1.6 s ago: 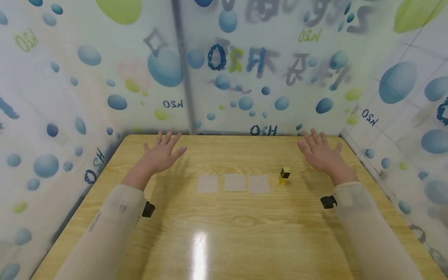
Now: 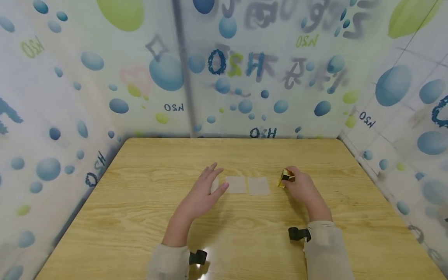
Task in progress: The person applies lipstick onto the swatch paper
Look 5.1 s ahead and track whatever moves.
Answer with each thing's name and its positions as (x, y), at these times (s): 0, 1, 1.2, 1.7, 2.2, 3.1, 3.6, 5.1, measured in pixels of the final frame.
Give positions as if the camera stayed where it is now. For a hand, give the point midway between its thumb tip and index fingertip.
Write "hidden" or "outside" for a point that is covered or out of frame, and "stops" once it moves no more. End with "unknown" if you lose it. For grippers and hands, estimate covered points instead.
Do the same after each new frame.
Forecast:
gold lipstick tube: (283, 183) (272, 179) (270, 181) (263, 183) (259, 185) (248, 186) stops
black and gold lipstick cap: (286, 175) (274, 169) (272, 170) (259, 173) (245, 179) (233, 184) stops
left hand: (222, 177) (227, 180) (228, 181) (232, 178) (240, 179) (235, 184) stops
right hand: (280, 175) (271, 168) (268, 170) (254, 177) (242, 181) (235, 188) stops

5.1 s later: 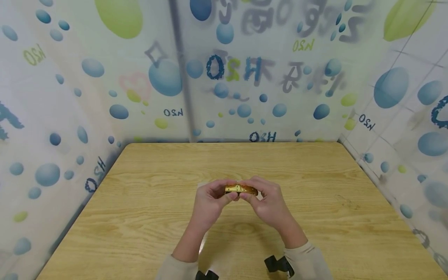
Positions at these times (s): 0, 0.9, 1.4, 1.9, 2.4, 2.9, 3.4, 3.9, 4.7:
gold lipstick tube: (248, 190) (248, 186) (251, 184) (251, 180) (252, 177) (253, 174) (258, 171) stops
black and gold lipstick cap: (232, 188) (224, 185) (223, 184) (218, 181) (205, 174) (186, 172) (181, 179) (177, 181) (180, 192)
left hand: (233, 189) (226, 184) (225, 183) (217, 179) (203, 176) (184, 171) (178, 176) (177, 179) (177, 193)
right hand: (234, 191) (239, 187) (242, 183) (242, 180) (246, 179) (250, 177) (253, 173) stops

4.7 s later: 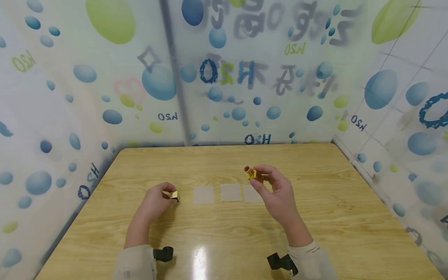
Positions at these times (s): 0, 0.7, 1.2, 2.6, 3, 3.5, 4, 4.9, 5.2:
gold lipstick tube: (252, 173) (253, 174) (253, 175) (242, 181) (235, 183) (232, 186) (231, 188) (233, 191) (230, 192)
left hand: (173, 197) (171, 195) (168, 193) (219, 183) (227, 182) (228, 183) (227, 185) (231, 188) (230, 190)
right hand: (248, 176) (248, 177) (248, 178) (238, 184) (232, 187) (227, 189) (224, 190) stops

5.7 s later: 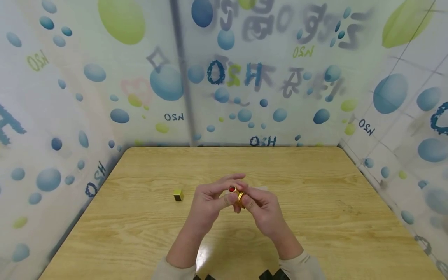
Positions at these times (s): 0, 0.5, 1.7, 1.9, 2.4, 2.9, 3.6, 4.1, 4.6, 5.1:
gold lipstick tube: (239, 196) (237, 190) (242, 200) (243, 203) (241, 203) (238, 186) (239, 184) (240, 186) stops
left hand: (237, 192) (236, 189) (239, 194) (238, 196) (235, 195) (230, 180) (235, 180) (237, 182) stops
right hand: (235, 197) (232, 193) (238, 197) (238, 199) (233, 197) (228, 188) (231, 190) (232, 189) (232, 192) (232, 195)

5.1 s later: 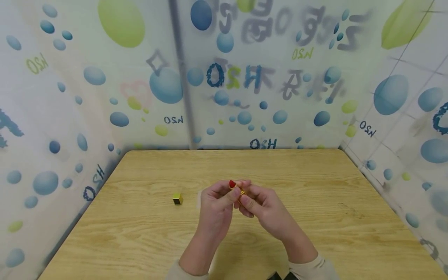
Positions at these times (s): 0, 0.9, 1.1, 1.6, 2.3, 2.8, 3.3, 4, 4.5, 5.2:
gold lipstick tube: (239, 191) (238, 189) (238, 189) (239, 184) (241, 177) (254, 171) (260, 173) (267, 177) (267, 181) (267, 184)
left hand: (237, 186) (237, 186) (236, 185) (236, 182) (234, 174) (229, 171) (235, 178) (244, 191) (247, 195) (248, 196)
right hand: (232, 197) (231, 198) (232, 197) (231, 192) (233, 181) (247, 174) (253, 175) (261, 179) (262, 183) (261, 183)

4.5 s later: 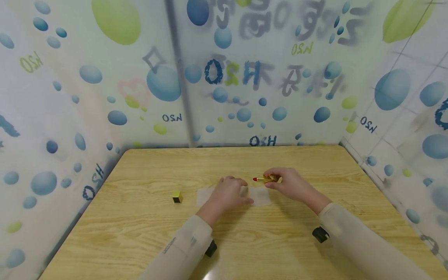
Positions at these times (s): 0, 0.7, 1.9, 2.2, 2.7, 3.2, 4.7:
gold lipstick tube: (267, 179) (267, 181) (258, 184) stops
right hand: (261, 181) (260, 181) (252, 182) stops

